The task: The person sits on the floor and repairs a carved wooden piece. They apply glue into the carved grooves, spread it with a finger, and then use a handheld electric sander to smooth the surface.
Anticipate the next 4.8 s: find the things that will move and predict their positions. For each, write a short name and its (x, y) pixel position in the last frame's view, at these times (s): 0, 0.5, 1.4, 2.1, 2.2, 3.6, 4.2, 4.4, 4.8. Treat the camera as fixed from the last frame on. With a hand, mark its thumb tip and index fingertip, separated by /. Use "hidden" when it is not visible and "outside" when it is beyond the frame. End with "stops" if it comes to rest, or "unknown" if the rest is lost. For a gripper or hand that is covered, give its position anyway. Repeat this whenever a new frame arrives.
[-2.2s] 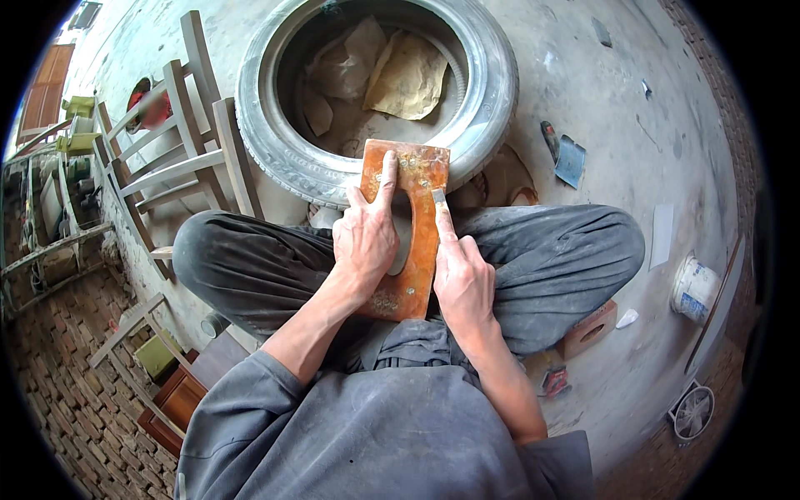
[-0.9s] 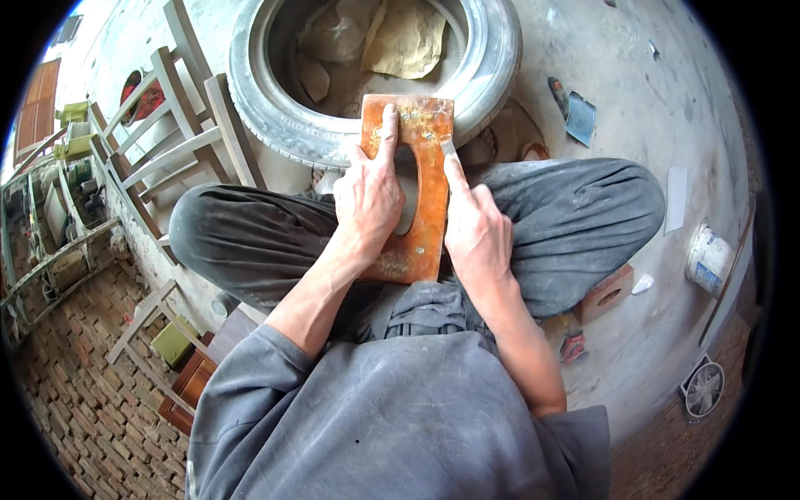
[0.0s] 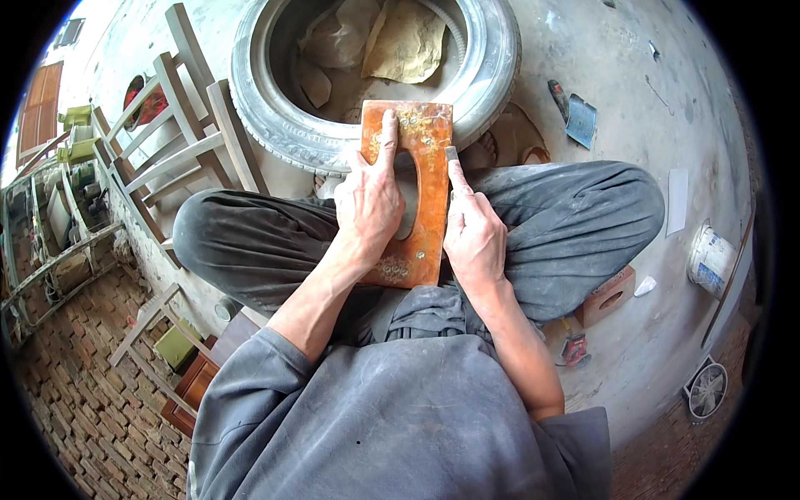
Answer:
thin wooden-handled scraper: (454, 166) (455, 167) (455, 162) (453, 166) (452, 171) (451, 174) (437, 165) (434, 163) (432, 171)
right hand: (456, 205)/(455, 162) (461, 203)/(456, 163) (461, 205)/(455, 162) (459, 206)/(454, 163) (458, 207)/(454, 164) (461, 210)/(452, 169) (453, 209)/(441, 168) stops

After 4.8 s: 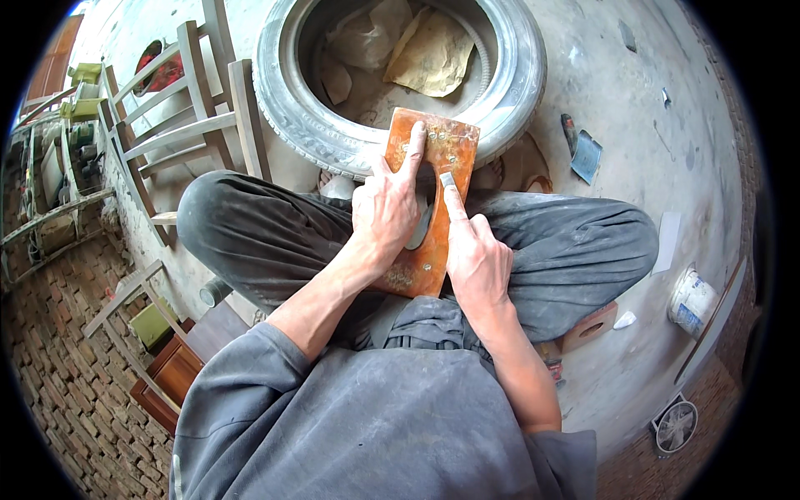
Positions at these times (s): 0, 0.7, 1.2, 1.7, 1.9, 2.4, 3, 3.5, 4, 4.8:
left hand: (402, 188)/(415, 126) (401, 187)/(415, 126) (402, 189)/(415, 125) (402, 189)/(416, 126) (403, 189)/(416, 125) (405, 188)/(415, 125) (404, 187)/(418, 125) (405, 189)/(417, 126) (404, 186)/(399, 125) (406, 187)/(402, 126)

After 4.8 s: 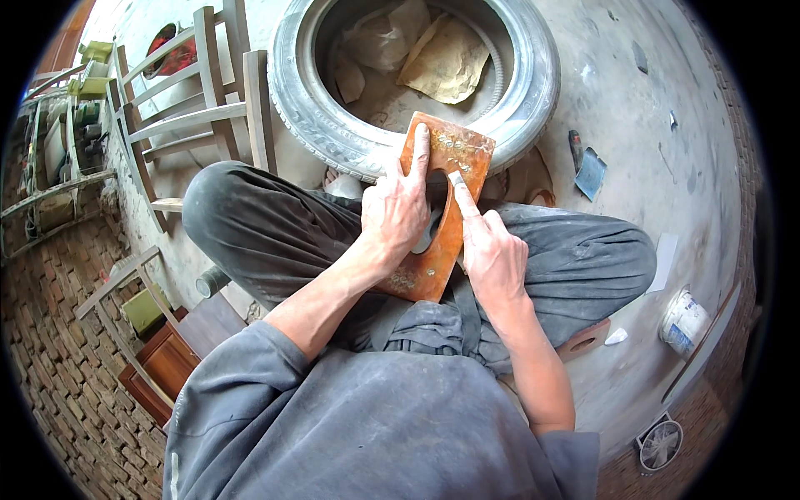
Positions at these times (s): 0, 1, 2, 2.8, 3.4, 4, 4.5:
carved wooden tissue box: (434, 207) (434, 208) (434, 207) (435, 208) (420, 237) (428, 263) (439, 270)
thin wooden-handled scraper: (458, 184) (458, 183) (457, 188) (458, 180) (537, 185) (511, 159) (536, 177)
left hand: (414, 191)/(415, 130) (413, 191)/(414, 128) (417, 194)/(419, 130) (412, 189)/(417, 129) (438, 204)/(446, 152) (449, 235)/(466, 171) (442, 237)/(472, 180)
right hand: (475, 226)/(461, 177) (469, 226)/(464, 184) (473, 233)/(459, 187) (473, 226)/(464, 180) (512, 184)/(535, 156) (485, 195)/(520, 159) (531, 199)/(524, 189)

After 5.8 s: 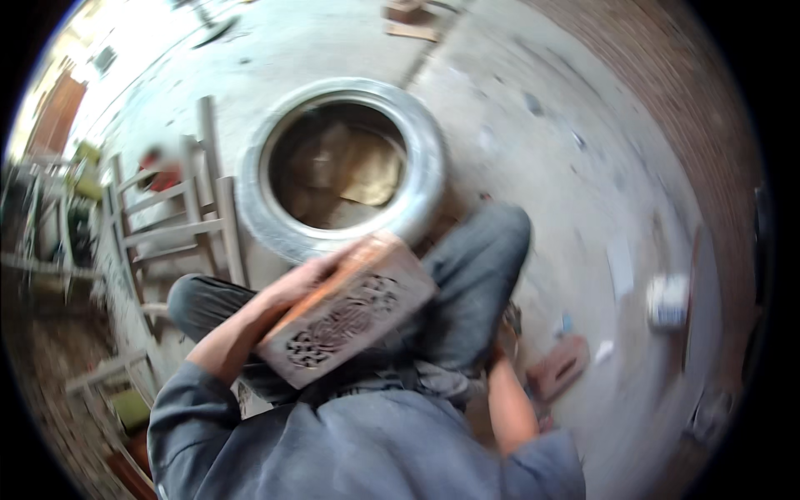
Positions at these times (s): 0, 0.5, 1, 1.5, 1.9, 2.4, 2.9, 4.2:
carved wooden tissue box: (349, 312) (311, 303) (332, 318) (349, 326) (352, 328) (366, 344) (365, 344) (349, 352)
left hand: (358, 280)/(366, 238) (324, 268)/(329, 231) (333, 271)/(340, 237) (346, 294)/(356, 246) (350, 294)/(358, 247) (363, 308)/(381, 256) (363, 313)/(377, 259) (386, 222)/(430, 273)
right hand: (482, 301)/(480, 301) (434, 318)/(438, 316) (474, 272)/(473, 274) (471, 281)/(475, 272) (491, 265)/(490, 262) (446, 293)/(449, 286) (439, 296)/(436, 290) (403, 332)/(426, 282)

